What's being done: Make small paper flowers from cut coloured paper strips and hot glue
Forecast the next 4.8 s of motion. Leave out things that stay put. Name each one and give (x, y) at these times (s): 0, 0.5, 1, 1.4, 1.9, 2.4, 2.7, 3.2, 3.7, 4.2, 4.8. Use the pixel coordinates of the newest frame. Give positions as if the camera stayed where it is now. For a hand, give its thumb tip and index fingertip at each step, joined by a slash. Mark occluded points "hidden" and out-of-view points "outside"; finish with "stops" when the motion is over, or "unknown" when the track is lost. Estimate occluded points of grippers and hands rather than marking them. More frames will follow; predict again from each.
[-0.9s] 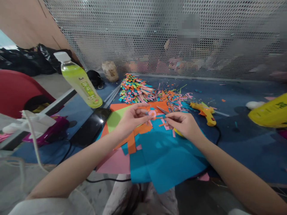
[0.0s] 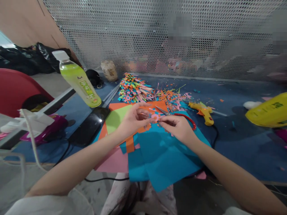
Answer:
left hand: (157, 123)/(150, 107) (157, 121)/(150, 107) (157, 118)/(150, 107) (157, 120)/(151, 108) (157, 119)/(150, 108) (157, 122)/(153, 111) (157, 123)/(154, 111) (157, 123)/(154, 112) (157, 123)/(154, 112) (157, 123)/(153, 111) (156, 118)/(151, 110)
right hand: (159, 123)/(157, 123) (159, 123)/(156, 122) (159, 123)/(156, 122) (158, 124)/(156, 122) (159, 122)/(155, 121) (159, 124)/(156, 115) (159, 125)/(155, 116) (159, 124)/(155, 116) (160, 122)/(156, 116) (162, 121)/(158, 116) (165, 117)/(166, 112)

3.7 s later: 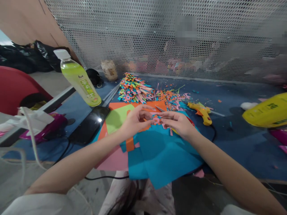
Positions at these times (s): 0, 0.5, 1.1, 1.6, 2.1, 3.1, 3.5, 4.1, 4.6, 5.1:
small pink paper flower: (156, 121) (156, 120) (154, 117) (154, 118) (153, 118) (154, 121) (153, 120) (155, 137) stops
left hand: (157, 122)/(154, 111) (157, 122)/(153, 110) (156, 118)/(151, 110) (156, 118)/(151, 110) (156, 119)/(150, 111) (156, 122)/(152, 114) (155, 121)/(152, 114) (157, 136)/(157, 127) (140, 111)/(143, 107) (151, 125)/(160, 112)
right hand: (160, 121)/(156, 115) (162, 120)/(158, 116) (164, 116)/(166, 112) (165, 116)/(167, 112) (172, 110)/(174, 107) (176, 103)/(178, 105) (174, 105)/(175, 104) (168, 114)/(161, 109) (165, 117)/(162, 118) (165, 120)/(156, 118)

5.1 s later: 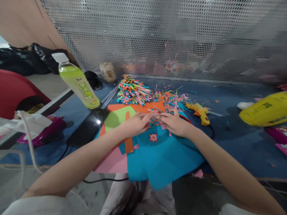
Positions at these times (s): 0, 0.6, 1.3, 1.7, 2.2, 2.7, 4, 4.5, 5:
left hand: (150, 127)/(159, 113) (150, 126)/(155, 107) (143, 119)/(151, 103) (138, 116)/(146, 100) (137, 115)/(143, 99) (137, 115)/(143, 98) (136, 114)/(139, 95) (137, 113)/(141, 98) (137, 113)/(142, 99)
right hand: (164, 121)/(155, 119) (166, 117)/(158, 111) (160, 121)/(154, 117) (158, 111)/(151, 104) (161, 103)/(157, 96) (150, 110)/(144, 101) (159, 106)/(155, 101) (166, 96)/(166, 93) (172, 111)/(160, 105)

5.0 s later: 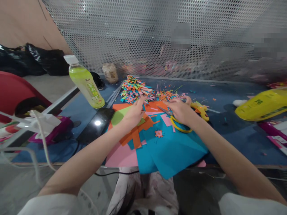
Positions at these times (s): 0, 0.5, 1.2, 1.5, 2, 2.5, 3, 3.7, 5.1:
red and yellow scissors: (176, 119) (176, 119) (176, 119) (176, 119) (176, 119) (176, 119) (174, 118) (171, 116) (170, 116)
short blue paper strip: hidden hidden hidden (152, 111) (157, 111) (156, 111) (154, 107) (148, 104) (150, 106)
left hand: (142, 111)/(146, 98) (143, 111)/(147, 97) (143, 112)/(148, 98) (152, 118)/(147, 92) (155, 115)/(156, 109) (159, 115)/(156, 115) (155, 111)/(152, 111) (149, 105)/(147, 105) (152, 108)/(150, 108)
right hand: (175, 109)/(163, 103) (172, 123)/(162, 115) (175, 91)/(172, 90) (157, 108)/(155, 109) (159, 113)/(159, 112) (166, 107)/(166, 109) unknown

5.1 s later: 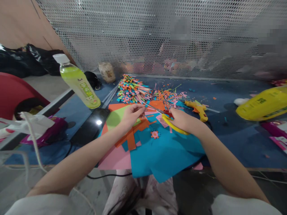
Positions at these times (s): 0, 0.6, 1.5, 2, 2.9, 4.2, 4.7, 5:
red and yellow scissors: (166, 116) (166, 116) (174, 113) (172, 114) (173, 117) stops
left hand: (147, 108)/(146, 108) (147, 108)/(145, 109) (143, 104)/(142, 105) (136, 106)/(138, 106) (133, 109)/(134, 111) (139, 111)/(139, 113) stops
right hand: (161, 118)/(170, 119) (160, 119)/(169, 120) (170, 112)/(179, 111) (170, 116)/(178, 111) unknown

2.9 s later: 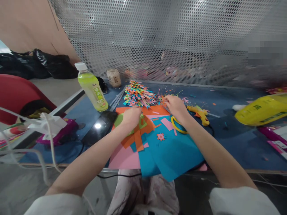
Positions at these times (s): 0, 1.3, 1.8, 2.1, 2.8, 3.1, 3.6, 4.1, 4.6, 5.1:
left hand: (140, 113)/(141, 114) (145, 114)/(145, 116) stops

